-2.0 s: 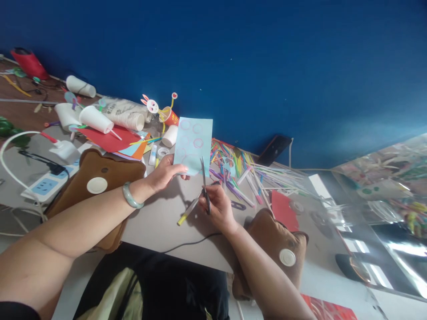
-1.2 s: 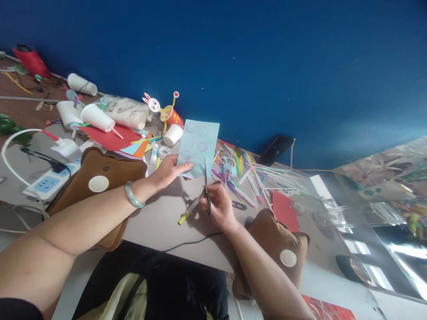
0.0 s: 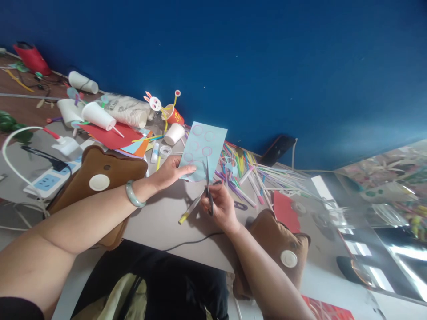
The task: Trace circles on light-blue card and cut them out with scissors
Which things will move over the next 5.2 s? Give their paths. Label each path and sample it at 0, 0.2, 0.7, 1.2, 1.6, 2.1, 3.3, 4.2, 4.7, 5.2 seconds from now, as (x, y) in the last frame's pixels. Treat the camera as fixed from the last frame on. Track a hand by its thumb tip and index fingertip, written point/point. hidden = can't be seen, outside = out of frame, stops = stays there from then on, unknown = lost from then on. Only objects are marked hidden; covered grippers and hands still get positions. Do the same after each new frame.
light-blue card with traced circles: (203, 151) (204, 151) (204, 151) (204, 150) (205, 150) (206, 150) (212, 152) stops
left hand: (198, 167)/(197, 171) (197, 167)/(196, 170) (197, 166)/(194, 170) (196, 166)/(191, 170) (195, 165)/(193, 168) (194, 162)/(192, 166) (202, 170)/(197, 180) (201, 171)/(198, 179) (200, 170)/(198, 175) (199, 169)/(198, 174)

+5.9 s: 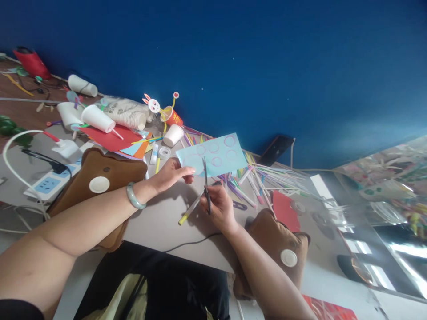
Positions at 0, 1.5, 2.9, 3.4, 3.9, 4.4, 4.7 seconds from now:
light-blue card with traced circles: (212, 156) (212, 168) (212, 170) stops
right hand: (200, 198)/(207, 192) (196, 201)/(205, 192) (198, 200)/(204, 191) (196, 199)/(201, 195) (196, 199)/(201, 202) (196, 200)/(203, 204) (196, 199)/(205, 205)

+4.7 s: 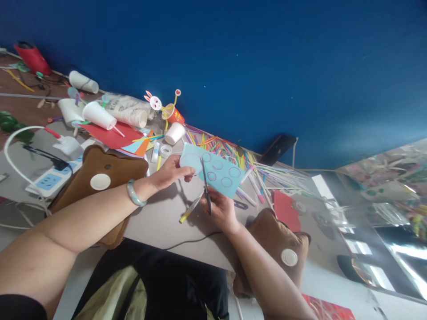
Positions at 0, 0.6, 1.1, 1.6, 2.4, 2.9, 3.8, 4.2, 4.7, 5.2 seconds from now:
light-blue card with traced circles: (213, 171) (213, 171) (214, 175) (213, 175) (214, 176) (214, 176) (215, 176) (215, 180) stops

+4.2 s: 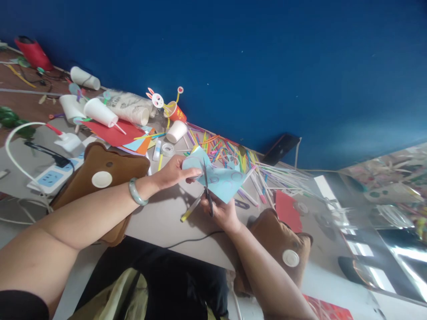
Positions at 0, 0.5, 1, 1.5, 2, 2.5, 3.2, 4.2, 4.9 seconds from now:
left hand: (202, 171)/(195, 176) (203, 174)/(196, 178) (203, 174)/(196, 178) (202, 174)/(195, 178) (200, 173)/(195, 178) (202, 170)/(193, 178) (203, 173)/(190, 178) (201, 172)/(188, 177) (201, 174)/(186, 177)

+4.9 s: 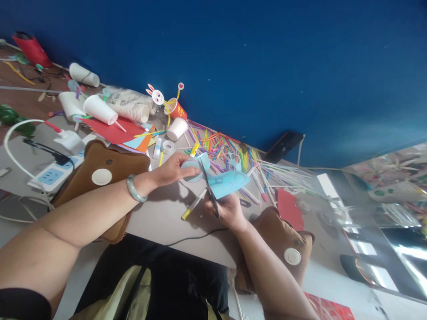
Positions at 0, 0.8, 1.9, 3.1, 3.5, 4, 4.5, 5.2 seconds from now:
left hand: (202, 172)/(187, 175) (200, 172)/(186, 176) (199, 162)/(192, 170) (201, 165)/(198, 171) (202, 165)/(198, 171) (200, 166)/(196, 171) (201, 168)/(194, 175) (200, 170)/(198, 176)

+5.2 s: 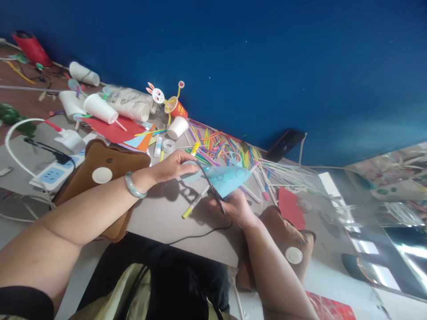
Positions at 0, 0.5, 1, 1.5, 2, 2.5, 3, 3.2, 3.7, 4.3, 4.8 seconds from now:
light-blue card with traced circles: (225, 179) (226, 178) (226, 178) (196, 184) stops
black-handled scissors: (212, 188) (213, 186) (211, 187) (211, 189) (211, 189) (210, 190) (211, 193) (210, 193) (210, 190) (208, 181) (216, 179)
small light-blue card cutout: hidden hidden hidden (191, 168) (190, 168) (189, 170) (186, 174) (186, 173) (185, 172) (178, 150) hidden
left hand: (200, 169)/(198, 175) (199, 165)/(192, 173) (199, 168)/(193, 174) (199, 169)/(192, 175) (199, 170)/(192, 176) (198, 173)/(190, 179) (195, 180)/(189, 184) (195, 180)/(188, 184) (195, 176)/(187, 179) (180, 147)/(182, 145) (173, 156)/(178, 156)
right hand: (208, 202)/(212, 201) (208, 199)/(214, 202) (206, 201)/(214, 202) (208, 202)/(211, 192) (208, 202)/(211, 192) (208, 204)/(211, 193) (210, 207)/(212, 196) (209, 206)/(212, 196) (207, 199)/(210, 193) (211, 187)/(209, 182) (215, 181)/(215, 173)

